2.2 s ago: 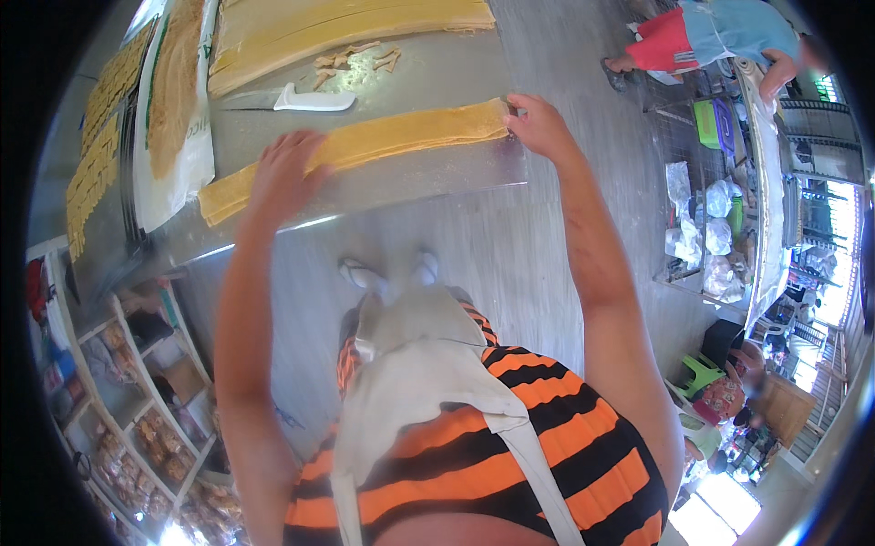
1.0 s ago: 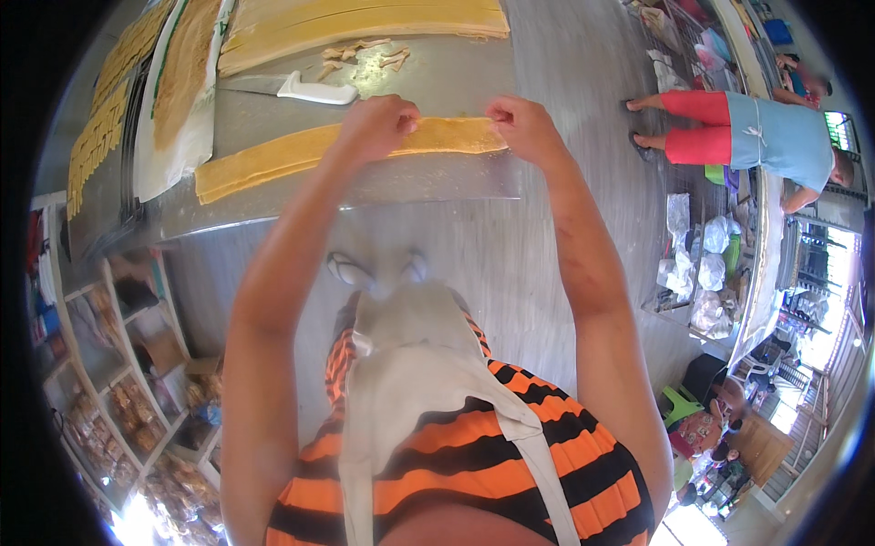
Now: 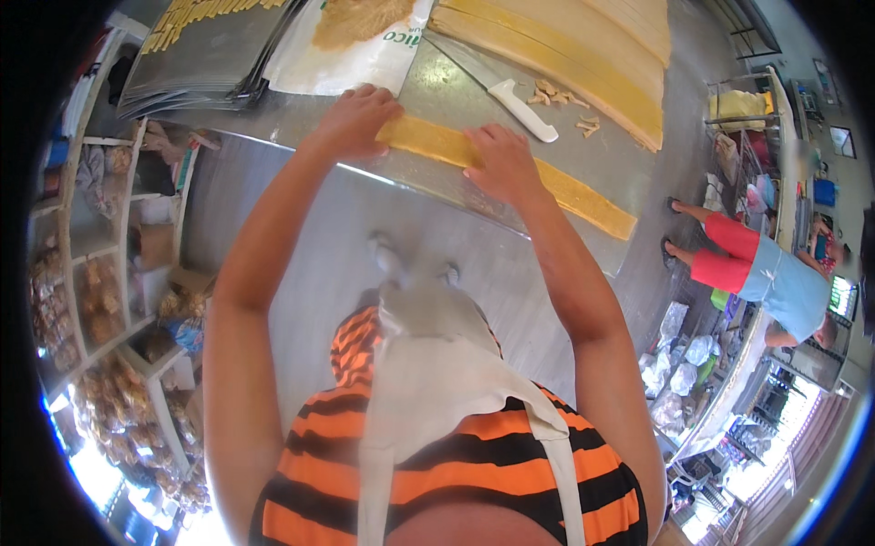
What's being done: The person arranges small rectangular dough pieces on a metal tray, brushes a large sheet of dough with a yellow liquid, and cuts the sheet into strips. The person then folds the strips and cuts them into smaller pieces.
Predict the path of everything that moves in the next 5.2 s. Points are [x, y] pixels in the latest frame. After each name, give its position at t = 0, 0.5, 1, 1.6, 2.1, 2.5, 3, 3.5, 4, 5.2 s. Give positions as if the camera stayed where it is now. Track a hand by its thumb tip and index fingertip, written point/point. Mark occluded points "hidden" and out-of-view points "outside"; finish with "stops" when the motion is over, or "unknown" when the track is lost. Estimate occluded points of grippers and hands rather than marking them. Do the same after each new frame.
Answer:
long yellow dough strip: [472, 150] [474, 158] [494, 191] stops
long yellow dough strip: [561, 38] [561, 38] [561, 38] [566, 67] [555, 62] [560, 63] [561, 63] [570, 59] outside outside
left hand: [375, 148]/[398, 111] [377, 145]/[402, 111] [463, 50]/[478, 29] [495, 32]/[494, 21] [439, 14]/[438, 5] [449, 15]/[447, 7] [471, 17]/[469, 12] [503, 29]/[502, 23] outside [371, 32]/[361, 15]
right hand: [469, 173]/[469, 133] [479, 173]/[484, 131] [601, 112]/[610, 89] [630, 111]/[630, 99] [649, 121]/[651, 112] [649, 118]/[652, 116] [639, 110]/[633, 105] [633, 97]/[628, 96] outside outside

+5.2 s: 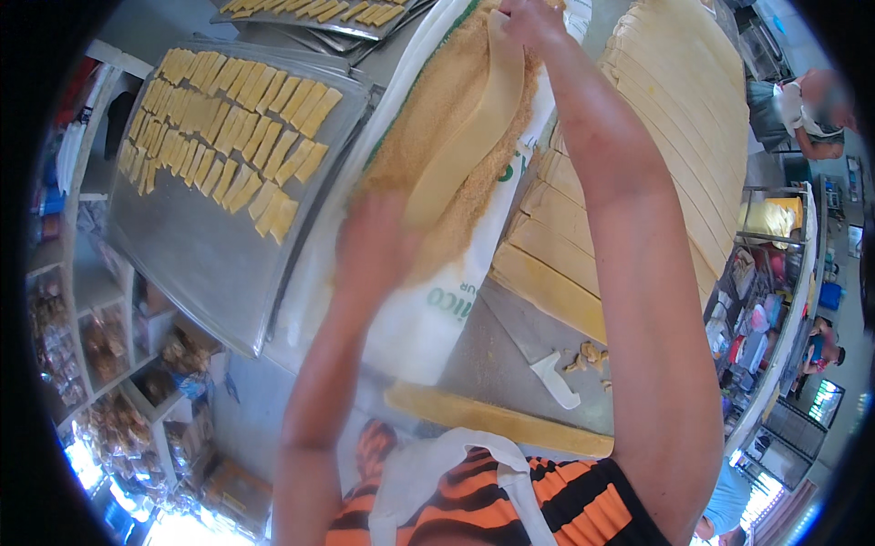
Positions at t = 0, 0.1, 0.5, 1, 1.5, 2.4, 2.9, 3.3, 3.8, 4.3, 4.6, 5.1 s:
long yellow dough strip: [474, 136] [477, 137] [554, 184] [591, 361] [546, 392] [534, 386] [525, 386] [503, 380] [496, 375] [509, 388] [502, 408] [502, 408]
left hand: [411, 237]/[399, 200] [416, 239]/[404, 202] [416, 276]/[416, 238] [420, 388]/[432, 382] [449, 423]/[464, 406] [507, 405]/[506, 392] [452, 378]/[449, 354] [424, 364]/[426, 337] [411, 380]/[424, 361] [422, 390]/[442, 371] [483, 326]/[505, 302] [502, 270]/[518, 238]
right hand: [502, 26]/[499, 18] [512, 24]/[509, 16] [688, 186]/[690, 171] [676, 417]/[681, 408] [612, 445]/[617, 433] [617, 426]/[616, 418] [598, 430]/[603, 419] [483, 417]/[492, 394] [485, 412]/[500, 388] [511, 408]/[526, 384] [634, 365]/[649, 345] [665, 356]/[669, 344]

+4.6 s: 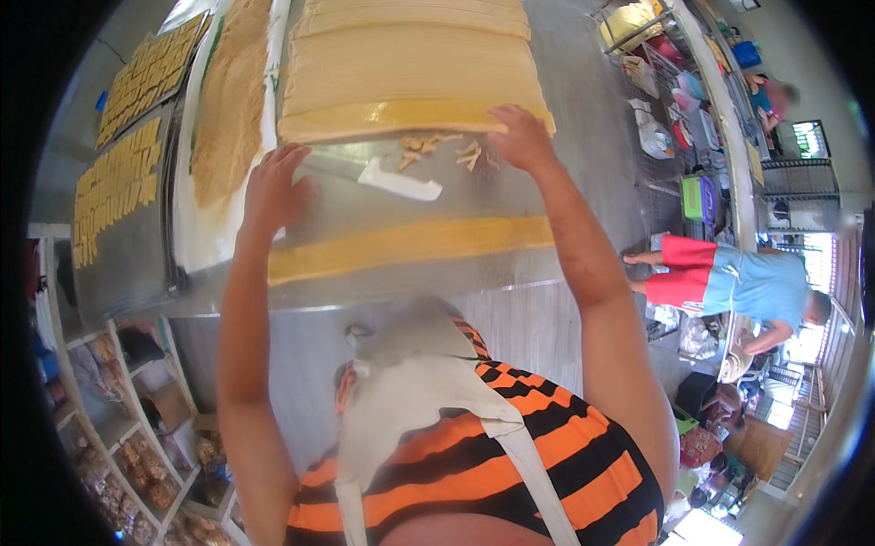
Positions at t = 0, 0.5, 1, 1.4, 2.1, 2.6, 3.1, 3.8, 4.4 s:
long yellow dough strip: [417, 115] [426, 122] [417, 121] [414, 120] [422, 118] [261, 105] [213, 105] [222, 102] [211, 66]
left hand: [304, 181]/[304, 152] [306, 144]/[305, 120] [302, 144]/[298, 124] [304, 126]/[303, 121] [339, 129]/[335, 113] [217, 164]/[218, 157] [225, 188]/[215, 175] [220, 163]/[200, 148] [206, 148]/[206, 139]
right hand: [491, 138]/[489, 114] [540, 126]/[536, 116] [537, 123]/[534, 118] [537, 125]/[535, 120] [508, 123]/[504, 116] [313, 15]/[306, 17] [252, 36]/[239, 37] [244, 27]/[243, 20] [266, 4]/[272, 0]

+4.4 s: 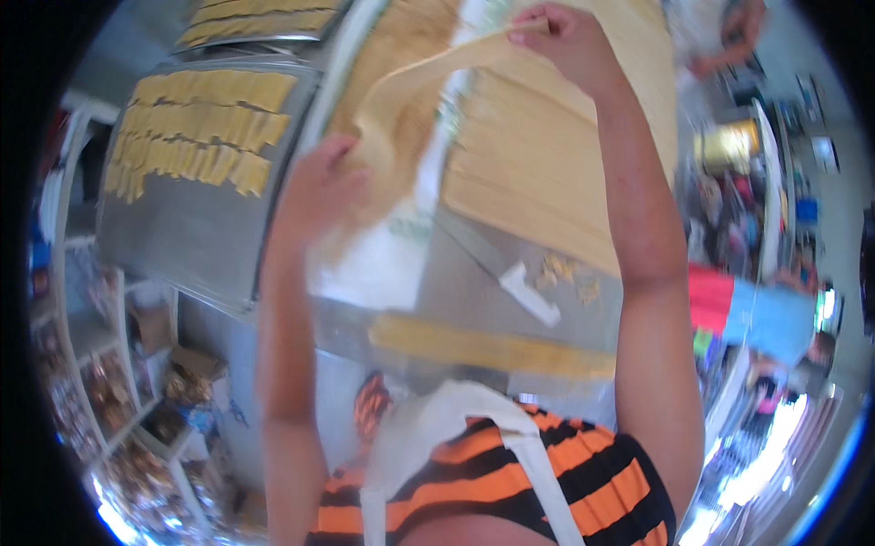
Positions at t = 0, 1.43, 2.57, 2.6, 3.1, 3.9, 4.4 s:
long yellow dough strip: [417, 74] [537, 356] [512, 368] [511, 370] [542, 424] stops
left hand: [362, 175]/[361, 155] [386, 290]/[376, 275] [391, 331]/[379, 312] [391, 330]/[379, 310] [438, 369]/[445, 331] [430, 419]/[419, 404] [413, 429]/[404, 424]
right hand: [511, 35]/[513, 29] [604, 346]/[609, 337] [513, 371]/[520, 348] [512, 369]/[519, 346] [491, 409]/[526, 382] [518, 422]/[546, 403] [493, 440]/[498, 427]

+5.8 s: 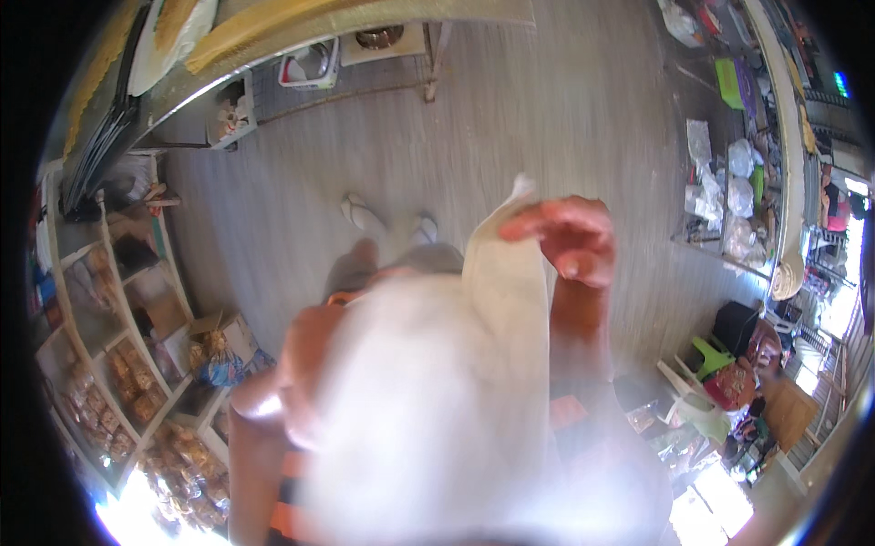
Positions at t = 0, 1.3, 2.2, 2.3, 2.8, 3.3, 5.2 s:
long yellow dough strip: [308, 14] [308, 14] outside outside outside outside outside
left hand: [298, 446]/[338, 454] [442, 482]/[453, 481] [298, 28]/outside [318, 16]/outside [321, 16]/outside outside outside
right hand: [564, 267]/[544, 206] [550, 202]/[539, 159] outside outside outside outside [532, 11]/outside

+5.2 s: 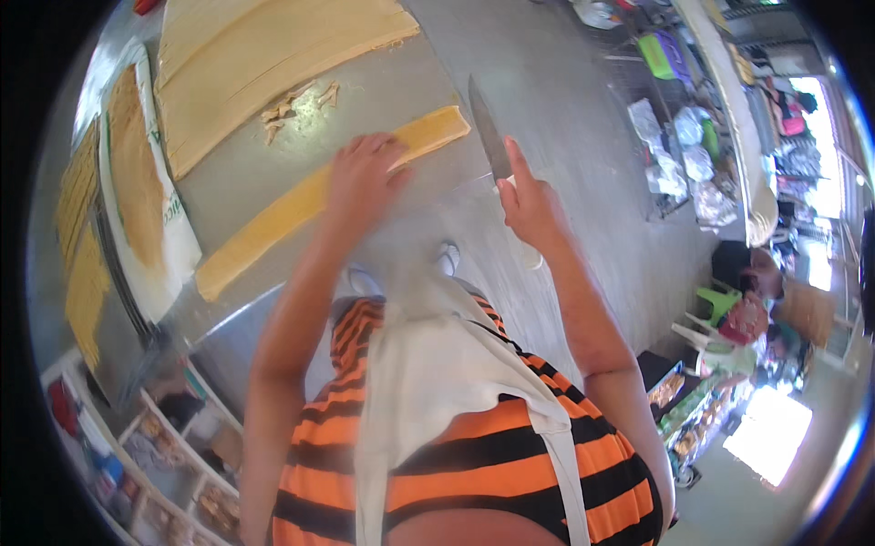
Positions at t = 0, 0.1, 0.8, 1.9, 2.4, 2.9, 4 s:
long yellow dough strip: [317, 192] [327, 187] [340, 170] [336, 172] [337, 168] [337, 168] [331, 177]
white-handled knife: [502, 175] [503, 175] [477, 138] [540, 190] [538, 193] [511, 159] [465, 136]
left hand: [394, 178]/[389, 152] [418, 165]/[414, 140] [447, 134]/[443, 113] [444, 130]/[445, 122] [457, 106]/[456, 110] [351, 101]/[346, 85] [440, 135]/[434, 119]
right hand: [495, 176]/[502, 143] [503, 184]/[509, 145] [484, 168]/[480, 130] [538, 202]/[540, 165] [538, 205]/[537, 170] [510, 168]/[509, 129] [483, 175]/[473, 137]

